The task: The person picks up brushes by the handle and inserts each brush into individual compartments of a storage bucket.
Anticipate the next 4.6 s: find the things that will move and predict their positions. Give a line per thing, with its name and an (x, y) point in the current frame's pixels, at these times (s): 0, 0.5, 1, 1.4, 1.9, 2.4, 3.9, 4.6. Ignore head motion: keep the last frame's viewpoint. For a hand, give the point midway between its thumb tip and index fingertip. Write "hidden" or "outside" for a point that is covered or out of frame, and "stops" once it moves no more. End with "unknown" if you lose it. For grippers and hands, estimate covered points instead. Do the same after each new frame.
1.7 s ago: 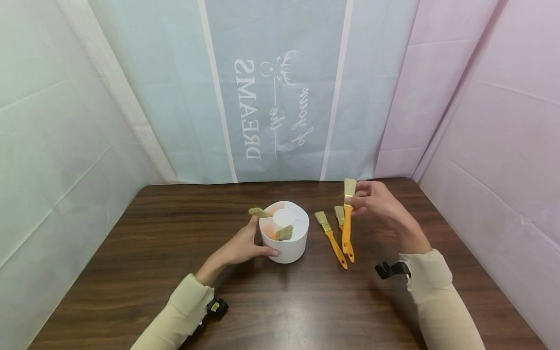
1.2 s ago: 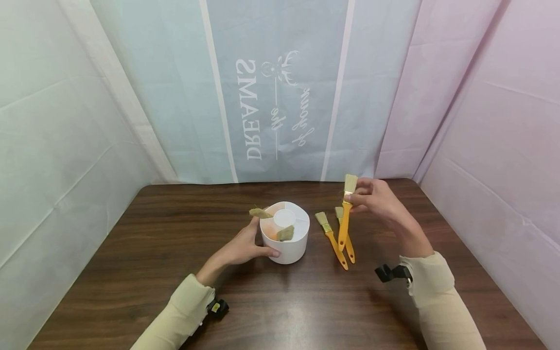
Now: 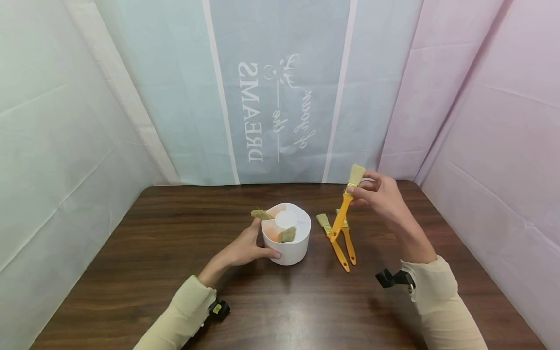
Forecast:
paintbrush with orange handle: (346, 203) (345, 204) (345, 202) (344, 200) (343, 198) (341, 199) (334, 194) (330, 196)
right hand: (355, 185) (356, 184) (354, 183) (354, 182) (354, 181) (353, 182) (347, 180) (343, 182)

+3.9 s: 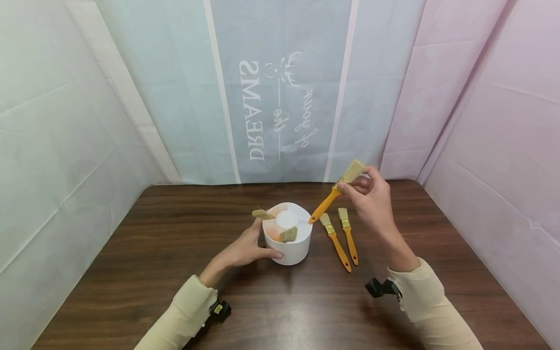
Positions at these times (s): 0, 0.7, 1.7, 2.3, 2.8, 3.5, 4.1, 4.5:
paintbrush with orange handle: (335, 193) (331, 194) (327, 196) (326, 196) (326, 196) (324, 198) (322, 200) (321, 201)
right hand: (349, 179) (345, 180) (340, 182) (340, 180) (339, 182) (336, 183) (333, 185) (332, 187)

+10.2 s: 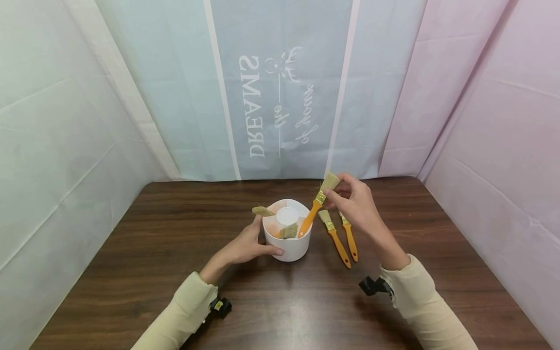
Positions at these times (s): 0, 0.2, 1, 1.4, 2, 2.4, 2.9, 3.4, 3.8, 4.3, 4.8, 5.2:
paintbrush with orange handle: (318, 204) (318, 204) (318, 206) (316, 207) (316, 208) (316, 209) (315, 209) (315, 210) (314, 211) stops
right hand: (329, 189) (330, 190) (329, 192) (329, 193) (329, 194) (328, 193) (329, 194) (328, 195) (327, 196) (326, 198) stops

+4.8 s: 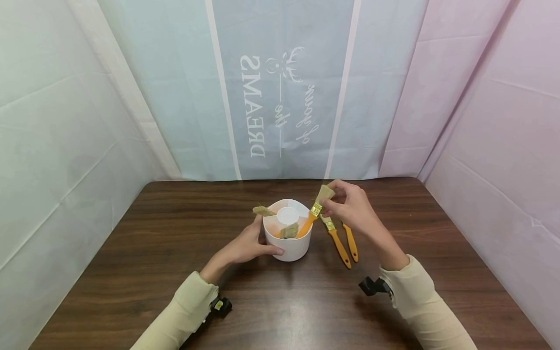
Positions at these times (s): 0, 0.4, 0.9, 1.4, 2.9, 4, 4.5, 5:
paintbrush with orange handle: (313, 214) (313, 215) (311, 217) (310, 218) (281, 230) stops
right hand: (325, 199) (324, 201) (322, 203) (319, 206) (346, 197) (354, 210) (352, 214) (352, 218)

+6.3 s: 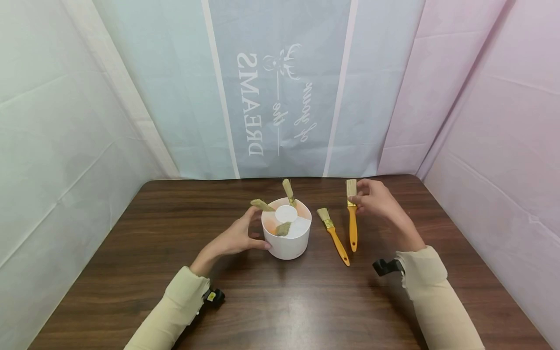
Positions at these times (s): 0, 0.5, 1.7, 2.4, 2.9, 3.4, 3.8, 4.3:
paintbrush with orange handle: (353, 215) (352, 211) (344, 203) (339, 199) (334, 197) (328, 195) stops
right hand: (358, 194) (357, 190) (351, 183) (349, 179) (346, 173) (342, 172) (342, 173) (339, 176)

